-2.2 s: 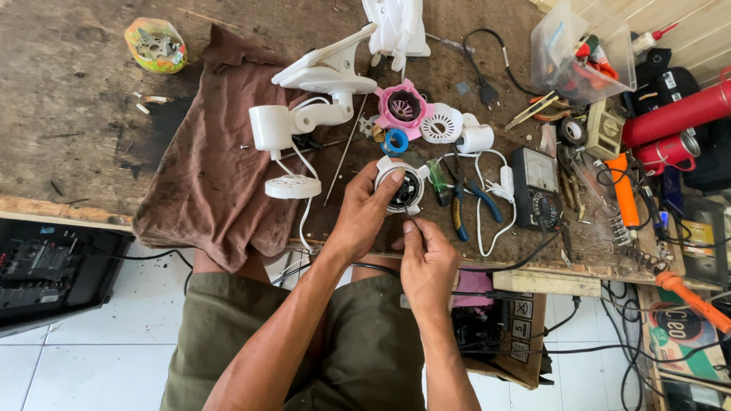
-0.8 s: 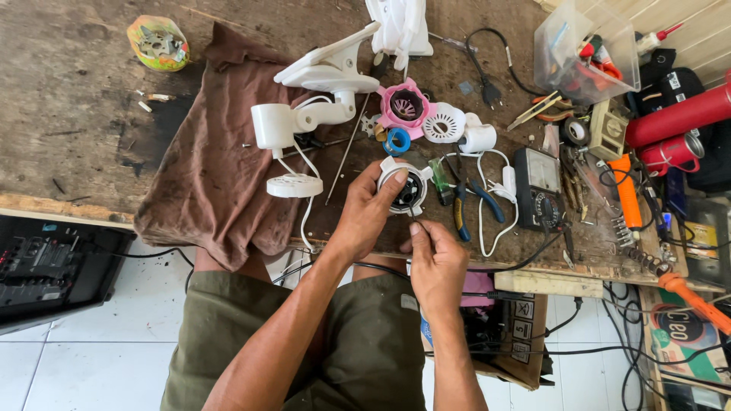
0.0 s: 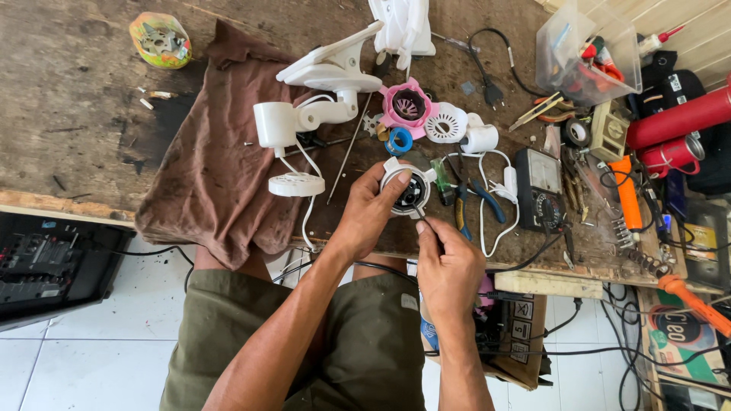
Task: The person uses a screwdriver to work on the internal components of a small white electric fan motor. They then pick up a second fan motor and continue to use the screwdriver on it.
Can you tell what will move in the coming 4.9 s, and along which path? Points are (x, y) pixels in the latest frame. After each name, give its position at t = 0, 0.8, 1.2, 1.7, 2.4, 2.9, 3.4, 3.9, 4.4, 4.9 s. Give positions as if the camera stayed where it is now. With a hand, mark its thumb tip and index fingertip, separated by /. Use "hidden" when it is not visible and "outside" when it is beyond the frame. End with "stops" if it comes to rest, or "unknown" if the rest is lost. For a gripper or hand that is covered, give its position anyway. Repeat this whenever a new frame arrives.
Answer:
small green-handled screwdriver: (428, 225) (428, 226) (429, 227) (429, 229) (426, 229) (430, 237) (442, 244) (431, 234) stops
right hand: (425, 221)/(422, 219) (424, 224)/(422, 220) (427, 226)/(425, 221) (426, 227)/(422, 222) (422, 229)/(416, 226) (428, 237)/(422, 233) (434, 238)/(428, 234) (426, 228)/(422, 225) stops

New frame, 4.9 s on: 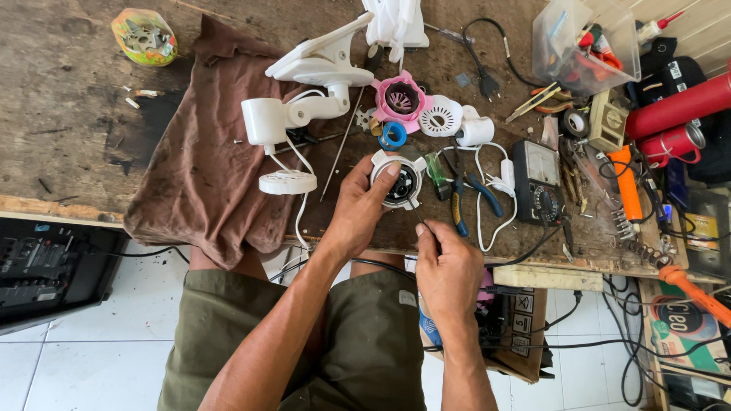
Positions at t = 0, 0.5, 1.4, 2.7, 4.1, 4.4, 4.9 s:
small round fan motor: (400, 183) (400, 183) (401, 182) hidden (407, 187) (403, 185) (385, 180)
small green-handled screwdriver: (429, 233) (425, 240) (416, 252) outside hidden (522, 19) (461, 152)
right hand: (424, 228)/(421, 223) (417, 206)/(417, 201) (425, 199)/(424, 201) (78, 62)/(95, 72) outside (478, 38)/(466, 53) (464, 119)/(489, 95)

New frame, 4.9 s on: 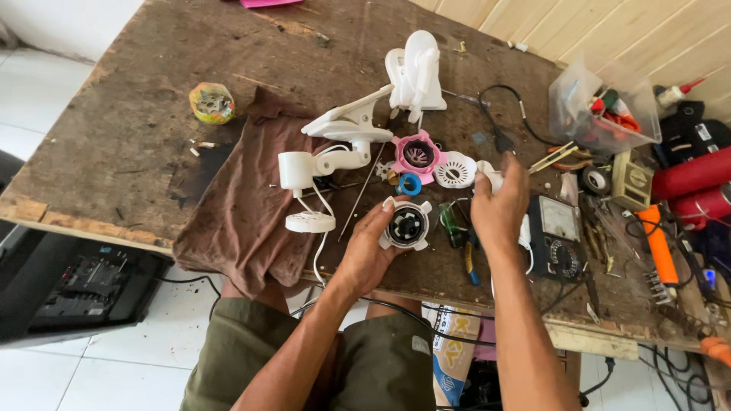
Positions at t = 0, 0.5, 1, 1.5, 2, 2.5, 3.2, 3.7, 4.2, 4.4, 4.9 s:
white round motor housing with tabs: (405, 225) (408, 219) (406, 224) (423, 235) (415, 243) (415, 243) (441, 218) (441, 233) stops
small round fan motor: (407, 226) (410, 229) (460, 235) (466, 255) (445, 260) (327, 237) (257, 199) (274, 198) (273, 198) (264, 199) (261, 193)
small green-handled screwdriver: (476, 205) (479, 238) stops
long black-handled screwdriver: (368, 180) (368, 180) (368, 180) (368, 180) (368, 180) (368, 180) (368, 180) (381, 170) (484, 162) (569, 184) (422, 183)
left hand: (391, 205)/(405, 198) (409, 208)/(416, 197) (399, 203)/(410, 194) (426, 230)/(418, 204) (445, 294)/(431, 229) (342, 259)/(325, 222) (274, 207)/(256, 175) (292, 208)/(277, 175) (286, 211)/(274, 174) (280, 211)/(268, 176) (267, 203)/(263, 167)
right hand: (482, 176)/(507, 156) (405, 236)/(410, 229) (477, 244)/(480, 229) (488, 266)/(483, 245) (469, 268)/(466, 245) (422, 280)/(428, 258) (411, 237)/(406, 226) (366, 207)/(374, 184) (461, 174)/(460, 148) (533, 182)/(517, 175) (382, 237)/(389, 227)

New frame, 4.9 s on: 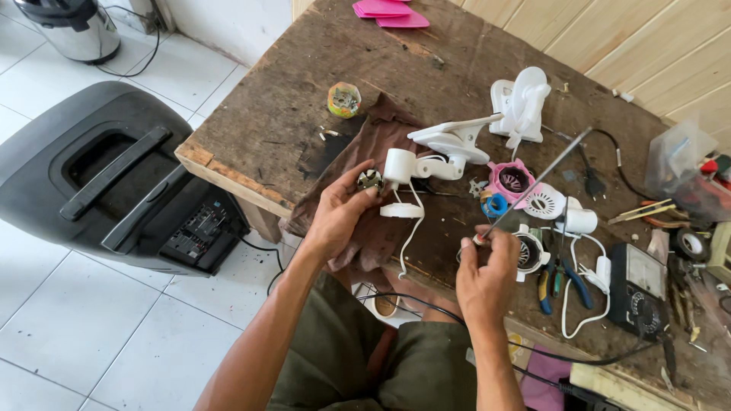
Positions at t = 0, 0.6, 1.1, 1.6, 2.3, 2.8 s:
small round fan motor: (370, 182) (375, 183) (369, 183) (359, 197) stops
long black-handled screwdriver: (520, 200) (404, 197) (439, 222) (404, 295) (399, 300) (396, 299)
left hand: (375, 191)/(375, 161) (367, 186)/(372, 160) (368, 193)/(365, 157) (349, 176)/(356, 180) (352, 179)/(363, 187) (356, 190)/(357, 158)
right hand: (469, 242)/(477, 234) (391, 243)/(382, 235) (431, 272)/(434, 243) (415, 346)/(421, 325) (410, 351)/(415, 329) (408, 352)/(413, 331)

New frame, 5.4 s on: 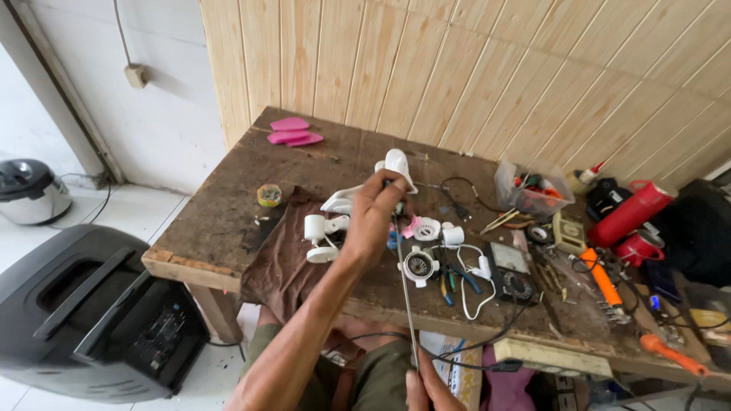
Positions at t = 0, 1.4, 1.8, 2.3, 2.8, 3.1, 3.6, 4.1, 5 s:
small round fan motor: (395, 205) (287, 249) (290, 251) (288, 249) (290, 249) (289, 247) (287, 248) (292, 251) (294, 249)
long black-handled screwdriver: (409, 314) (347, 303) (351, 301) (353, 304) (356, 306) (349, 304) (344, 310) (345, 316) (349, 311)
left hand: (402, 189)/(406, 197) (276, 235)/(288, 240) (277, 235)/(289, 241) (276, 236)/(288, 241) (280, 234)/(291, 241) (279, 233)/(289, 241) (277, 234)/(288, 240) (283, 233)/(292, 242) (284, 235)/(293, 242)
right hand: (422, 382)/(419, 352) (367, 327)/(380, 320) (376, 325)/(381, 304) (366, 327)/(380, 308) (370, 329)/(389, 319) (369, 329)/(376, 315) (364, 340)/(371, 321) (359, 344)/(367, 342) (367, 337)/(375, 326)

